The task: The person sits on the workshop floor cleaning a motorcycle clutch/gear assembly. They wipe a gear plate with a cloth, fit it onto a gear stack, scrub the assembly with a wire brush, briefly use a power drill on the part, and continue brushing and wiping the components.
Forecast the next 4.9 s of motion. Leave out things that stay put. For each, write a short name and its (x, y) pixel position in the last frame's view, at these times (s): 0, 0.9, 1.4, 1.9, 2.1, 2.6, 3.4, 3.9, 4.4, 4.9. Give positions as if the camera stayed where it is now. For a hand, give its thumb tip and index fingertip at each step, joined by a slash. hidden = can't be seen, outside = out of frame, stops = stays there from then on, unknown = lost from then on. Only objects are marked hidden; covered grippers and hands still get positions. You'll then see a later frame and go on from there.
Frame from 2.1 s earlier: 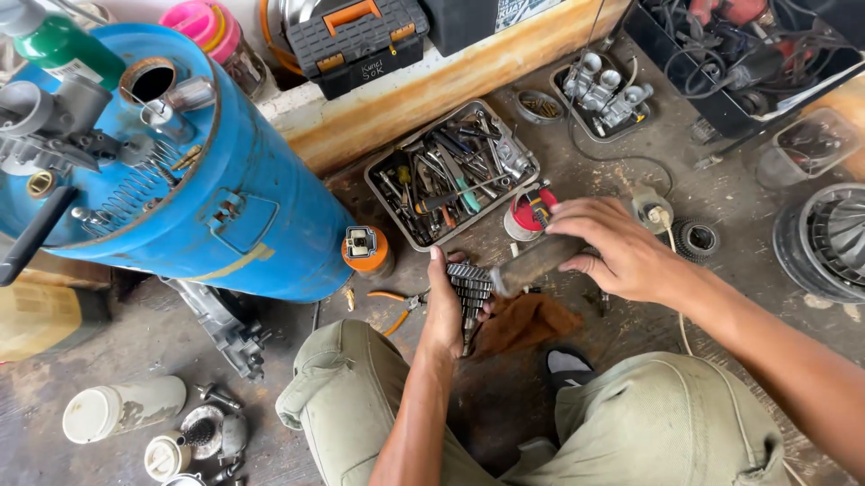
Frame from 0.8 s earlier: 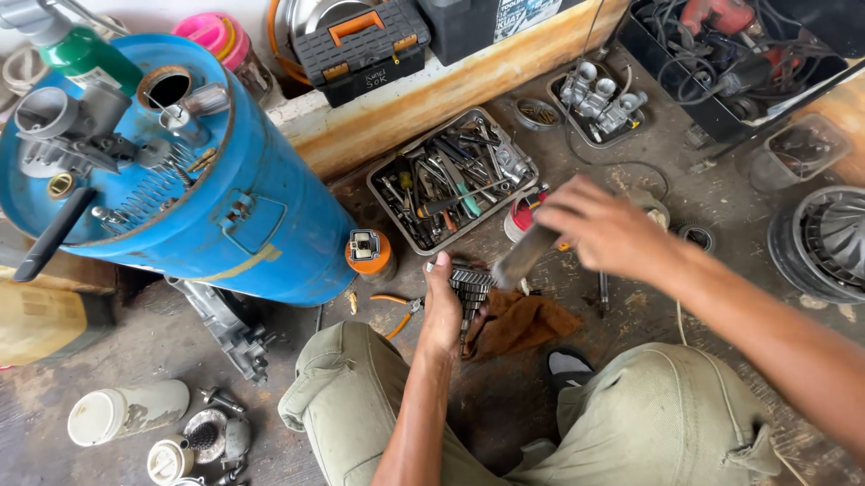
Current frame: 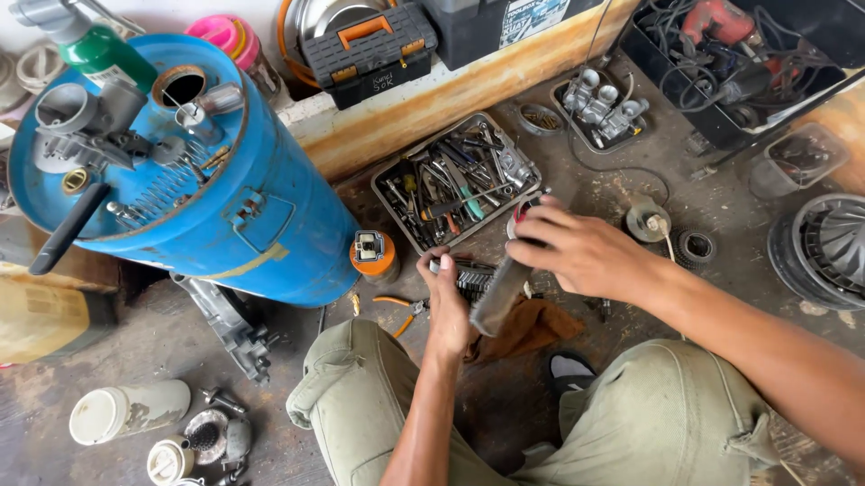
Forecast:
wooden-handled wire brush: (516, 270) (557, 215) (543, 245) (510, 269) (551, 210) (541, 248) (539, 247) (543, 239) (554, 221) (558, 220)
left hand: (443, 257)/(446, 251) (426, 262)/(438, 245) (435, 256)/(449, 247) (428, 265)/(433, 254) (423, 269)/(427, 256) (414, 264)/(449, 252) (414, 264)/(437, 256) (422, 264)/(439, 256) (421, 266)/(431, 256) (423, 270)/(423, 254)
right hand: (552, 246)/(501, 247) (597, 207)/(549, 193) (565, 239)/(527, 226) (543, 255)/(486, 251) (588, 208)/(540, 188) (552, 250)/(525, 223) (568, 239)/(525, 220) (577, 233)/(531, 210) (588, 218)/(548, 193) (585, 218)/(552, 195)

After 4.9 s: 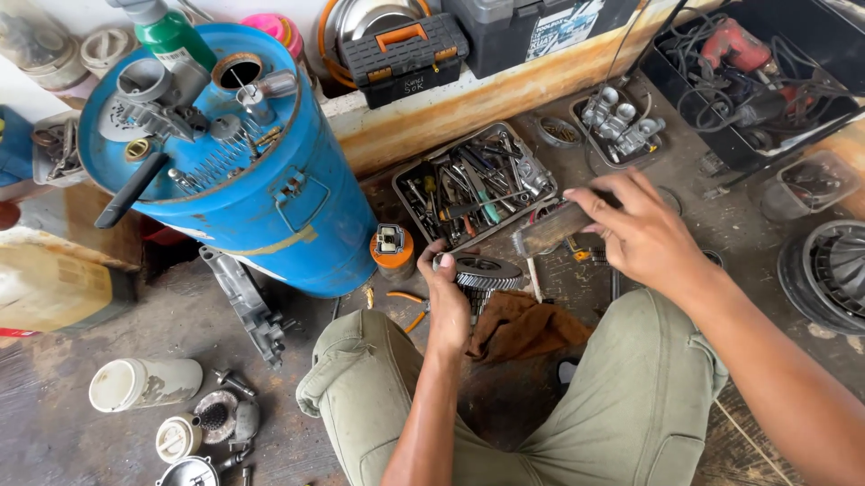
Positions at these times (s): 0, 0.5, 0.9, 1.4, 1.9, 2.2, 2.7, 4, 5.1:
wooden-handled wire brush: (573, 217) (560, 249) (536, 284) (531, 272) (566, 232) (536, 248) (563, 250) (545, 243) (558, 242)
left hand: (442, 259)/(442, 247) (429, 259)/(461, 248) (444, 263)/(453, 259) (449, 262)/(455, 260) (455, 258)/(454, 256) (456, 261)/(453, 257) (447, 254)/(479, 253) (460, 259)/(459, 252) (451, 250)/(456, 249)
right hand: (600, 217)/(569, 193) (579, 248)/(552, 221) (571, 268)/(520, 255) (568, 255)/(513, 244) (607, 227)/(559, 207) (573, 236)/(518, 219) (595, 247)/(554, 221) (581, 238)/(533, 217) (592, 235)/(548, 212)

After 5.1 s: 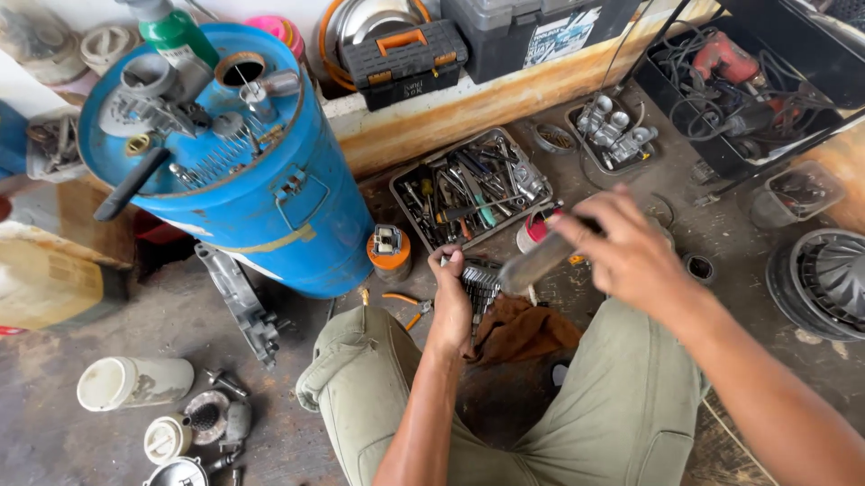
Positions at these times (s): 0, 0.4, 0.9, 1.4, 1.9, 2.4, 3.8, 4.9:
steel gear stack on shaft: (481, 282) (483, 281) (478, 276) (470, 270) stops
wooden-handled wire brush: (560, 243) (576, 217) (547, 271) (533, 317) (524, 317) (510, 290) (531, 309) (531, 272)
left hand: (453, 250)/(458, 250) (456, 254)/(448, 244) (435, 257)/(445, 246) (443, 271)/(432, 249) (447, 270)/(433, 251) (453, 260)/(436, 252) (432, 259)/(456, 249) (437, 254)/(433, 249)
right hand: (592, 237)/(550, 214) (574, 238)/(579, 191) (543, 290)/(553, 253) (525, 344)/(545, 294) (515, 338)/(522, 293) (503, 297)/(508, 256) (528, 324)/(536, 278) (519, 291)/(529, 247)

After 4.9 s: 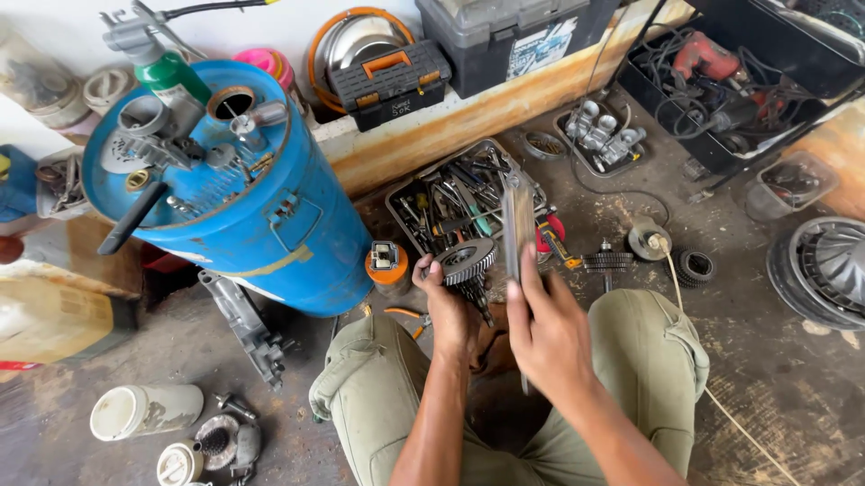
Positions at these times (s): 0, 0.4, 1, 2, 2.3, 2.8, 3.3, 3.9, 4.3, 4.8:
steel gear stack on shaft: (469, 266) (467, 267) (473, 263) (474, 271) (478, 262) (482, 266) (483, 266) (486, 270) (485, 277) (473, 269)
wooden-handled wire brush: (522, 270) (533, 252) (520, 260) (520, 324) (515, 274) (523, 287) (559, 276) (550, 298) (532, 310) (517, 320)
left hand: (432, 258)/(429, 253) (431, 258)/(429, 249) (445, 265)/(437, 244) (435, 259)/(434, 255) (446, 259)/(439, 252) (453, 266)/(450, 255) (448, 266)/(447, 254) (449, 262)/(467, 244) (458, 265)/(461, 244) (446, 265)/(454, 246)
right hand: (511, 289)/(519, 246) (524, 260)/(533, 217) (510, 272)/(522, 230) (507, 339)/(510, 296) (502, 279)/(510, 240) (511, 298)/(522, 251) (549, 287)/(563, 242) (539, 313)/(552, 269) (527, 326)/(535, 280) (504, 337)/(514, 294)

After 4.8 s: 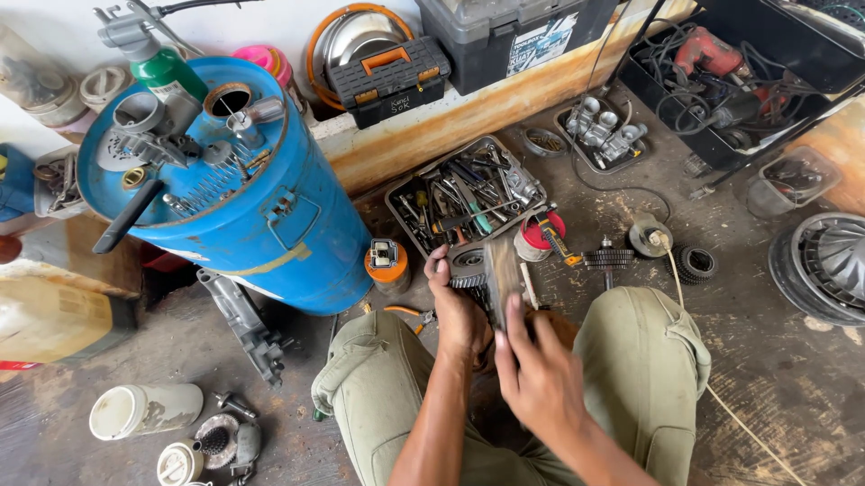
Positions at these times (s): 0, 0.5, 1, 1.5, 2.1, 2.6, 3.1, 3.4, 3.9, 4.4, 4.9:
steel gear stack on shaft: (469, 271) (474, 269) (470, 285) (483, 295) (485, 291) (454, 270) (469, 279) (475, 283) stops
wooden-handled wire brush: (514, 321) (531, 270) (555, 297) (535, 273) (530, 239) (532, 314) (522, 268) (581, 239) (582, 259) (571, 259) (585, 273)
left hand: (442, 267)/(450, 248) (447, 278)/(440, 248) (432, 294)/(438, 245) (456, 319)/(438, 262) (467, 315)/(471, 283) (443, 287)/(432, 252) (456, 285)/(458, 253) (438, 294)/(456, 265) (423, 296)/(453, 270) (416, 295)/(455, 263) (415, 292)/(461, 258)
right hand: (501, 338)/(510, 295) (523, 283)/(532, 239) (549, 315)/(562, 267) (541, 270)/(541, 238) (526, 275)/(535, 214) (533, 348)/(525, 300) (512, 286)/(506, 250) (569, 263)/(602, 207) (580, 281)/(591, 236) (565, 273)/(569, 233) (585, 291)/(565, 254)

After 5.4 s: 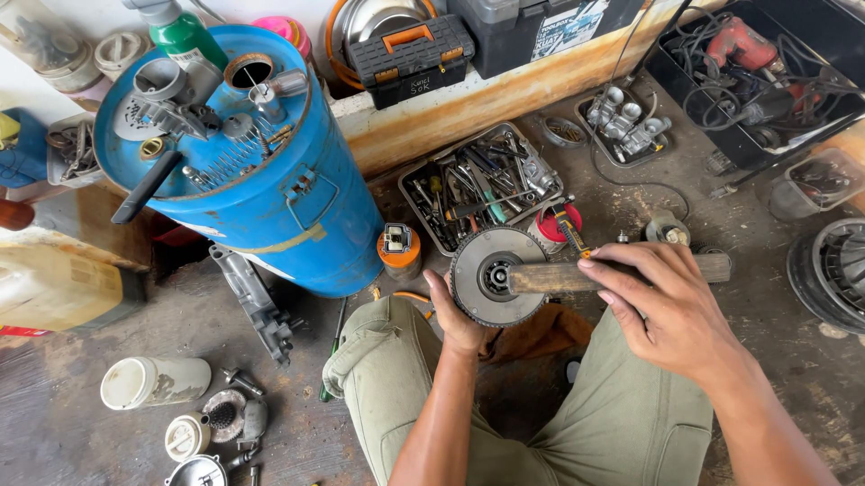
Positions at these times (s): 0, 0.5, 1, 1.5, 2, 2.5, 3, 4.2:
steel gear stack on shaft: (497, 277) (503, 285) (499, 274) (493, 273) (489, 268) (484, 266) (472, 251) (465, 255)
wooden-handled wire brush: (614, 273) (622, 276) (576, 283) (552, 289) (541, 304) (590, 244) (572, 243) (495, 342)
left hand: (426, 278)/(486, 251) (430, 281)/(490, 260) (434, 278)/(488, 247) (432, 276)/(480, 240) (419, 274)/(472, 246) (409, 271)/(447, 235) (410, 250)/(442, 218) (395, 245)/(461, 234)
right hand: (605, 292)/(584, 266) (610, 294)/(594, 263) (571, 301)/(563, 268) (548, 310)/(541, 285) (542, 327)/(527, 298) (596, 265)/(598, 225) (576, 263)/(577, 219) (538, 249)/(495, 217)

